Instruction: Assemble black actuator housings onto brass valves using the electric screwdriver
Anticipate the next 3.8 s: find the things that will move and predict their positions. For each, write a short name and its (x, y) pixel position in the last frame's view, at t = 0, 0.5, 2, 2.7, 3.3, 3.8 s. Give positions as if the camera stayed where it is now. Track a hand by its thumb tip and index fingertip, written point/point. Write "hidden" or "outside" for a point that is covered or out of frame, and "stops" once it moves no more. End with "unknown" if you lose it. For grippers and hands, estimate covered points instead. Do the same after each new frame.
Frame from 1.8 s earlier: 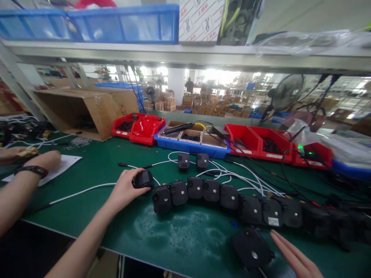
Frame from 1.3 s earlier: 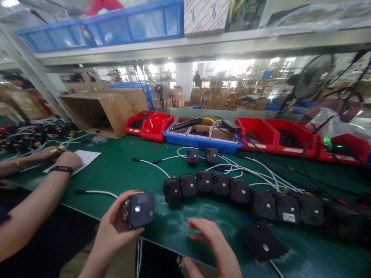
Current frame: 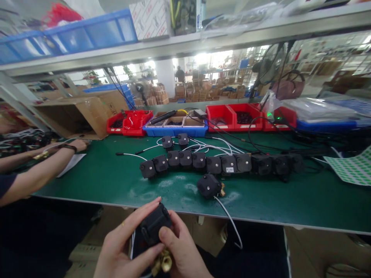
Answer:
black actuator with brass valve and white cable: (155, 232) (162, 236) (161, 222) (156, 230) (162, 231) (174, 256)
black actuator housing cover: (154, 221) (161, 224) (160, 211) (155, 217) (161, 219) (171, 247)
left hand: (161, 239)/(158, 206) (168, 248)/(163, 210) (166, 229)/(165, 201) (159, 242)/(165, 201) (164, 256)/(163, 206) (181, 270)/(175, 225)
right hand: (159, 230)/(157, 224) (168, 237)/(160, 224) unknown

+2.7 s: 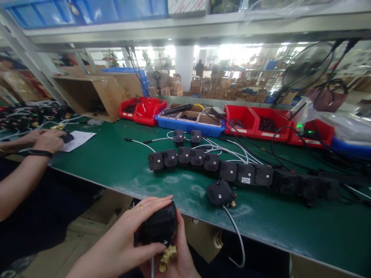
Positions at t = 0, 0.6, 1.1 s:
black actuator with brass valve and white cable: (159, 230) (165, 232) (173, 261)
black actuator housing cover: (159, 216) (165, 219) (171, 250)
left hand: (159, 242)/(172, 200) (164, 261)/(168, 204) outside/(176, 225)
right hand: (177, 208)/(146, 216) (182, 207)/(151, 213) (189, 244)/(177, 243)

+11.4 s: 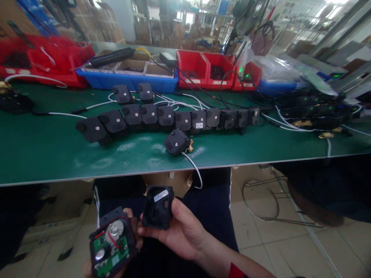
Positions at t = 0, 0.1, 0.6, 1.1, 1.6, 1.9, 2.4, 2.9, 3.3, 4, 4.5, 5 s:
black actuator with brass valve and white cable: (113, 246) (113, 246) (114, 246) (115, 245) (114, 246) (119, 247) (124, 243) (130, 239) (134, 225) (148, 222) stops
black actuator housing cover: (158, 207) (158, 207) (159, 209) (159, 210) (159, 211) (160, 214) (162, 217) (161, 219) (166, 210) (166, 215) (163, 216) (161, 215)
left hand: (86, 269)/(110, 214) (88, 274)/(108, 216) (81, 261)/(115, 216) (82, 256)/(112, 215) (84, 253)/(115, 217) (93, 261)/(121, 217) unknown
right hand: (174, 204)/(153, 199) (174, 204)/(152, 198) (175, 199)/(151, 198) (175, 199)/(149, 200) (174, 199)/(149, 200) (173, 204)/(156, 202) (173, 222)/(157, 201) (167, 230)/(158, 201) (171, 219)/(163, 192) (168, 230)/(162, 196) (164, 234)/(161, 197) (162, 238)/(160, 199)

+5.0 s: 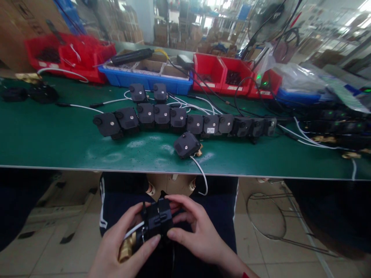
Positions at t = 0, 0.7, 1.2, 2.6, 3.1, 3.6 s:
black actuator with brass valve and white cable: (152, 220) (152, 220) (152, 221) (153, 260) outside outside
black actuator housing cover: (164, 216) (173, 215) (169, 219) (166, 257) outside outside
right hand: (163, 240)/(164, 200) (178, 227)/(172, 197) (170, 238)/(168, 201) outside/(175, 272) outside outside

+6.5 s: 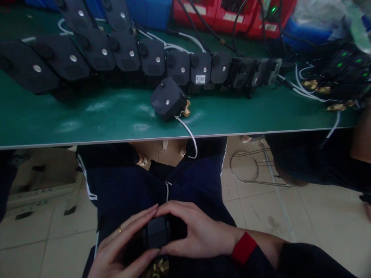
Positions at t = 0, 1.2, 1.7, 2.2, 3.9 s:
black actuator with brass valve and white cable: (156, 239) (140, 246) (133, 241) (138, 245) (139, 201)
black actuator housing cover: (157, 228) (142, 234) (134, 230) (138, 233) (144, 208)
left hand: (153, 242)/(154, 216) (130, 252)/(129, 226) (130, 247)/(129, 220) (132, 249)/(134, 223) unknown
right hand: (155, 263)/(150, 220) (136, 272)/(134, 224) (136, 268)/(136, 219) (141, 272)/(140, 226) (150, 208)/(143, 190)

